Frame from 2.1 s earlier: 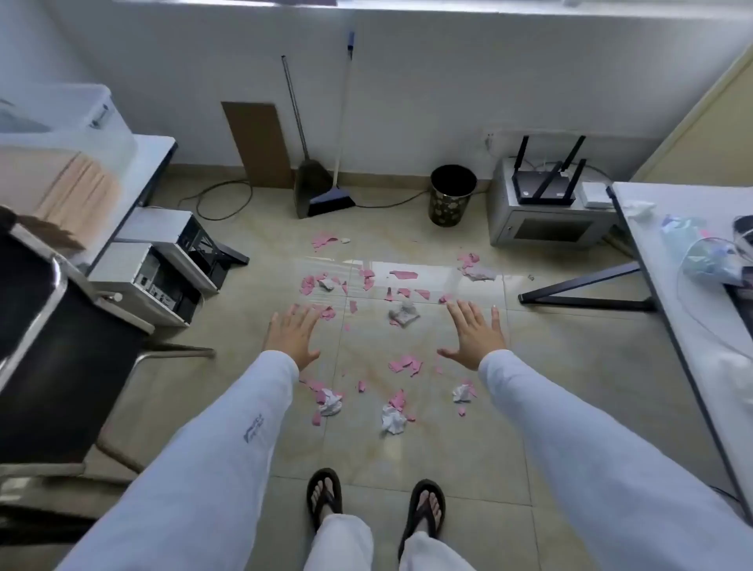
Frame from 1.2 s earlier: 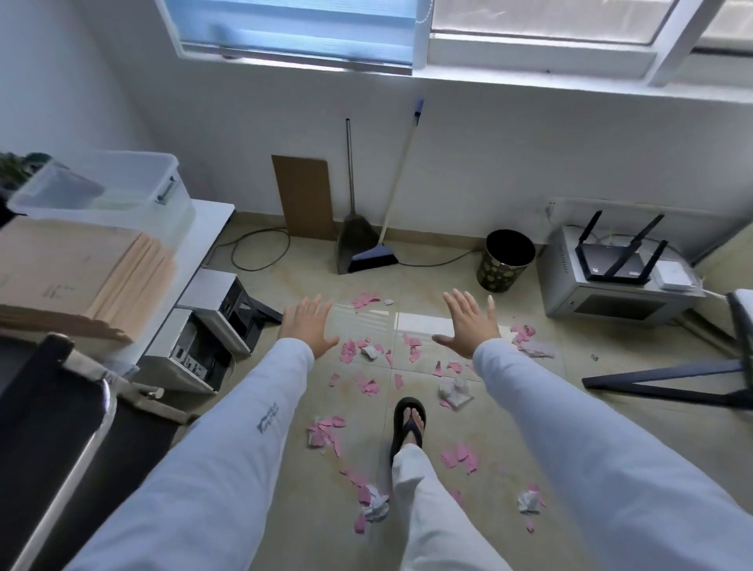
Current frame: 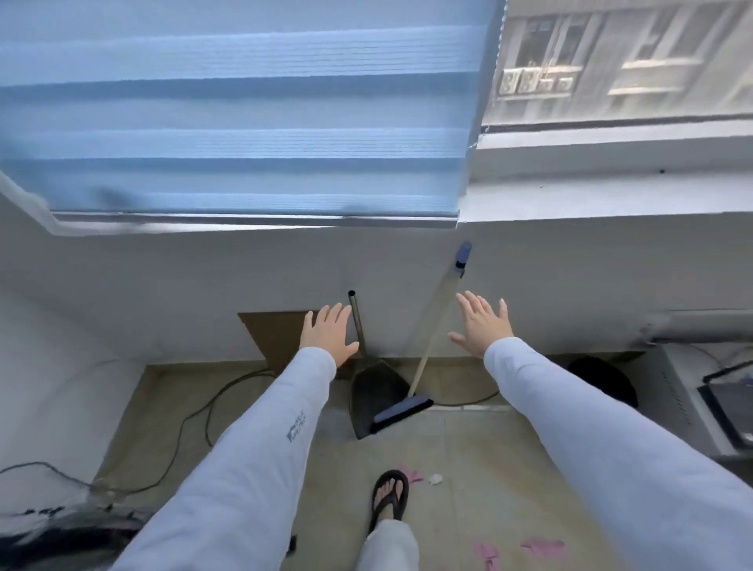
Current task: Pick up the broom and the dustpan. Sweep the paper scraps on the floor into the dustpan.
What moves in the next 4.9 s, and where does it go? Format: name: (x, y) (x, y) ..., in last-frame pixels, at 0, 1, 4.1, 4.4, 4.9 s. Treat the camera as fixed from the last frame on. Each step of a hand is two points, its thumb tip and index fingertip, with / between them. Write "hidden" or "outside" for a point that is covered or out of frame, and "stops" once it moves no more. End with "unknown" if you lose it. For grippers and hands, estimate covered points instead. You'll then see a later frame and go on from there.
broom with blue head and cream handle: (428, 347) (444, 338) outside outside outside
dark long-handled dustpan: (376, 392) (377, 391) outside outside outside
left hand: (355, 337)/(346, 301) (347, 301)/(353, 301) unknown
right hand: (450, 329)/(461, 290) (466, 264)/(470, 250) unknown

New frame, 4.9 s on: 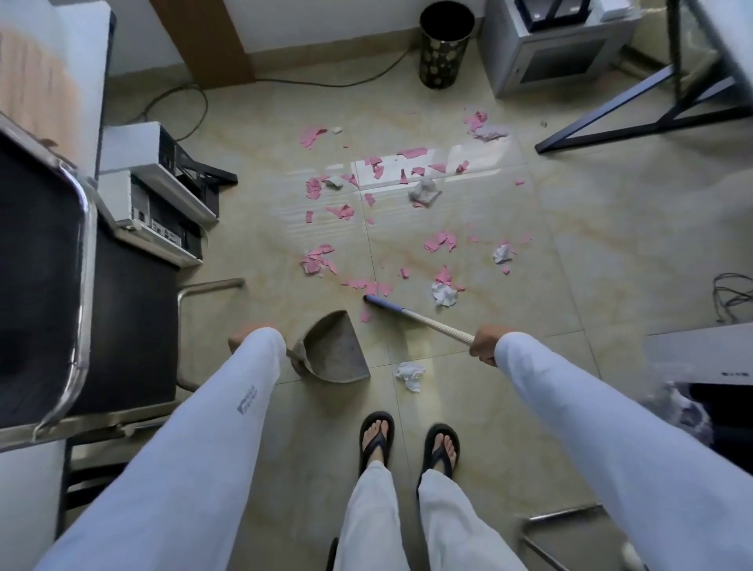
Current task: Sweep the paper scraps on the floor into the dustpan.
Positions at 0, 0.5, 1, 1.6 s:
broom with blue head and cream handle: (433, 324) (395, 378) (432, 375) (425, 384)
dark long-handled dustpan: (332, 351) (316, 351) (319, 368) (349, 362)
left hand: (265, 353)/(271, 358) (250, 364)/(256, 364) (230, 389)/(231, 385) (267, 371)/(269, 373)
right hand: (480, 349)/(482, 355) (453, 401)/(451, 404) (493, 422)/(502, 431) (454, 431)/(463, 435)

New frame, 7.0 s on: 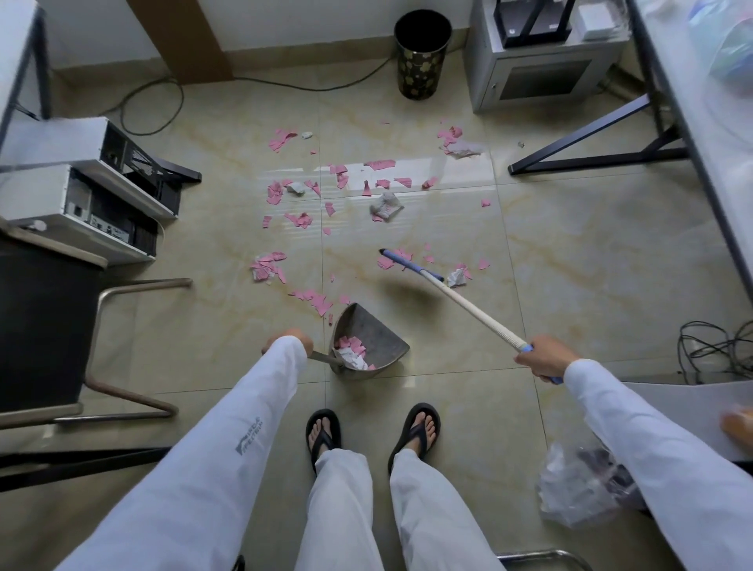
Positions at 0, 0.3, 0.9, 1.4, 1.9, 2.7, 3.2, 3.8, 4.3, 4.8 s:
broom with blue head and cream handle: (471, 307) (481, 333) (504, 328) (493, 318) (495, 329) (475, 342) (514, 287) (487, 335) (501, 341) (471, 368)
dark long-handled dustpan: (366, 343) (399, 333) (411, 331) (410, 327) (410, 327) (408, 332) (401, 329) (401, 324) (406, 327) (398, 334)
small crumpled white paper: (455, 278) (455, 278) (455, 278) (434, 304) (412, 333) hidden hidden hidden hidden hidden
left hand: (305, 354)/(302, 357) (357, 331)/(361, 339) (367, 321)/(366, 326) (364, 322)/(367, 328) (368, 318)/(368, 324) (368, 321)/(367, 326) (362, 323)/(367, 330) (363, 318)/(368, 325) (365, 322)/(364, 327) (355, 328)/(355, 333)
right hand: (524, 359)/(533, 365) (522, 392)/(531, 397) (561, 371)/(576, 374) (536, 369)/(545, 371) (568, 368)/(581, 371) (533, 374)/(547, 379) (568, 340)/(581, 351) (538, 395)/(549, 392) (582, 399)/(598, 401) (530, 411)/(547, 418)

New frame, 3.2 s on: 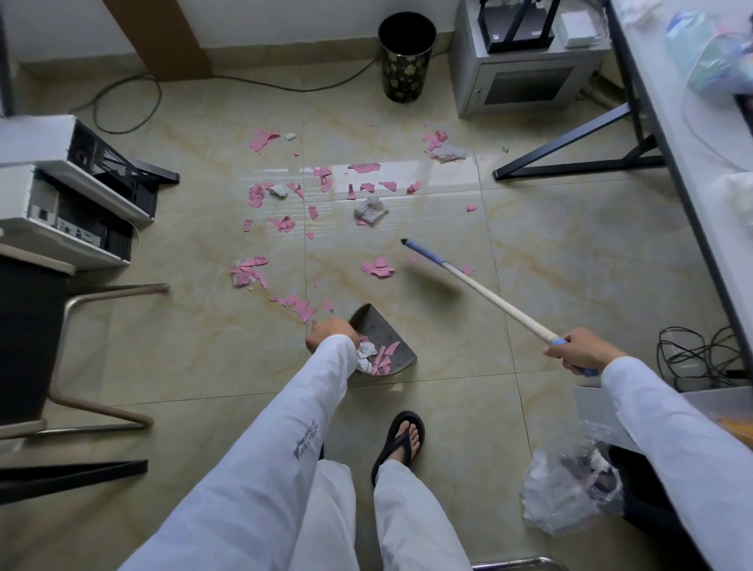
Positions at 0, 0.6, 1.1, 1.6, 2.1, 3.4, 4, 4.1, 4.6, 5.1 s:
broom with blue head and cream handle: (494, 299) (467, 348) (481, 354) (450, 383) (461, 363) (312, 363) (228, 416) (225, 404) (247, 372) (229, 375)
dark long-handled dustpan: (379, 344) (379, 338) (384, 341) (376, 349) (353, 355) (195, 377) (171, 380) (178, 378) (159, 384) (150, 383)
left hand: (338, 338)/(343, 345) (339, 332)/(345, 339) (341, 336)/(340, 341) (331, 343)/(331, 348) (288, 369)/(291, 376) (119, 379)/(119, 382) (79, 392)/(82, 401) (70, 398)/(71, 409) (52, 405)/(51, 409) (24, 416)/(27, 427)
right hand: (547, 353)/(560, 364) (518, 409)/(529, 407) (561, 414)/(577, 416) (509, 428)/(526, 435) (511, 427)/(523, 428) (344, 419)/(346, 420) (287, 440)/(291, 443) (291, 432)/(295, 434) (285, 414)/(293, 411) (284, 401)/(292, 395)

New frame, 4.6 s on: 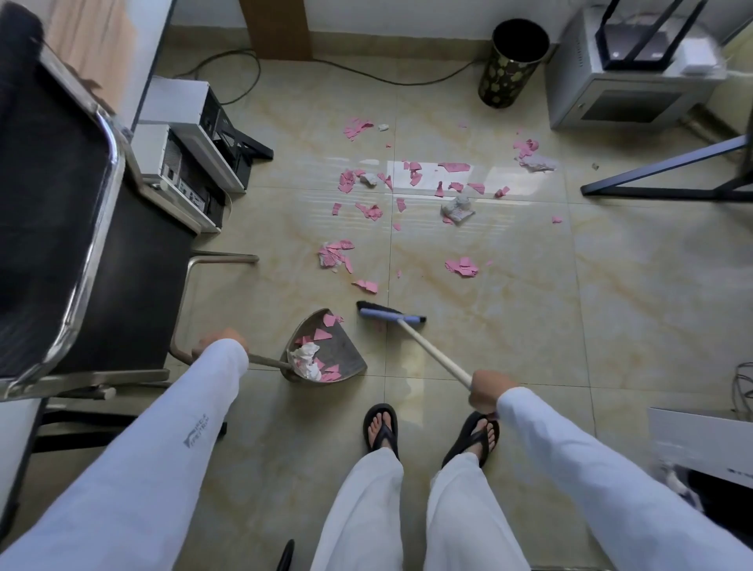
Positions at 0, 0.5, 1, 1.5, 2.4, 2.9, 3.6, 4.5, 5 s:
broom with blue head and cream handle: (431, 350) (414, 350) (401, 342) (425, 334) (425, 348) (401, 288) (438, 321) (469, 311) (629, 235)
dark long-handled dustpan: (322, 350) (320, 347) (301, 355) (314, 346) (329, 327) (328, 325) (329, 328) (354, 327) (467, 283)
left hand: (237, 356)/(232, 359) (218, 362)/(219, 372) (207, 370)/(195, 372) (220, 358)/(220, 367) (262, 323)/(262, 331) (256, 330)/(257, 340) (262, 328)/(263, 336) (270, 343)/(271, 352) (406, 291)/(405, 300)
right hand: (480, 394)/(476, 392) (482, 381)/(479, 377) (453, 376)/(447, 372) (487, 369)/(487, 371) (501, 367)/(497, 366) (457, 320)/(451, 320) (516, 345)/(509, 342) (545, 332)/(535, 330) (689, 263)/(672, 267)

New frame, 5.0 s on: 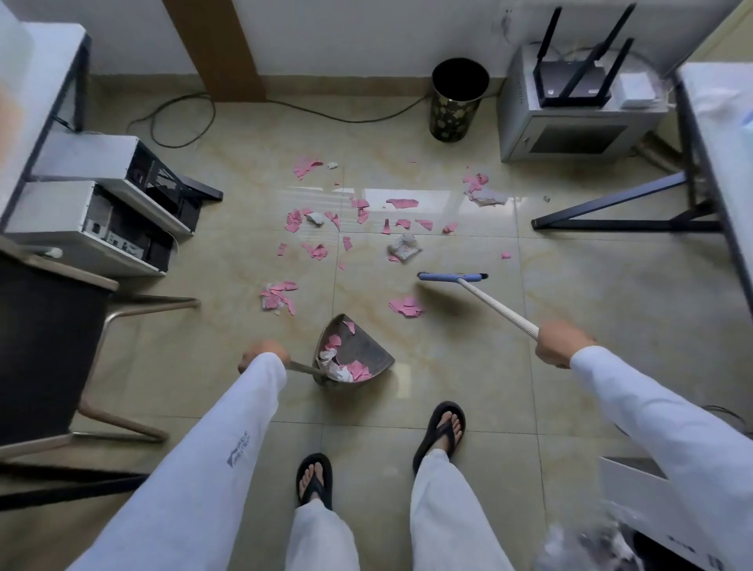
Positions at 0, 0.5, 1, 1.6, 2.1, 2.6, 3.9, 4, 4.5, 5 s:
broom with blue head and cream handle: (500, 308) (508, 325) (488, 315) (462, 351) (453, 309) (360, 290) (290, 295) (288, 284) (268, 327) (269, 283)
dark long-handled dustpan: (351, 352) (399, 330) (397, 330) (385, 336) (362, 337) (264, 328) (206, 332) (212, 337) (203, 332) (210, 336)
left hand: (278, 366)/(280, 374) (333, 329)/(333, 333) (331, 324)/(334, 326) (325, 327)/(325, 331) (267, 354)/(271, 363) (179, 350)/(179, 359) (116, 355)/(120, 359) (112, 365)/(111, 373) (114, 349)/(117, 355) (111, 368)/(110, 377)
right hand: (552, 343)/(543, 343) (560, 361)/(551, 359) (566, 335)/(562, 333) (537, 380)/(527, 380) (531, 323)/(529, 325) (420, 309)/(419, 311) (343, 303)/(347, 307) (343, 296)/(343, 303) (319, 334)/(325, 336) (325, 283)/(328, 286)

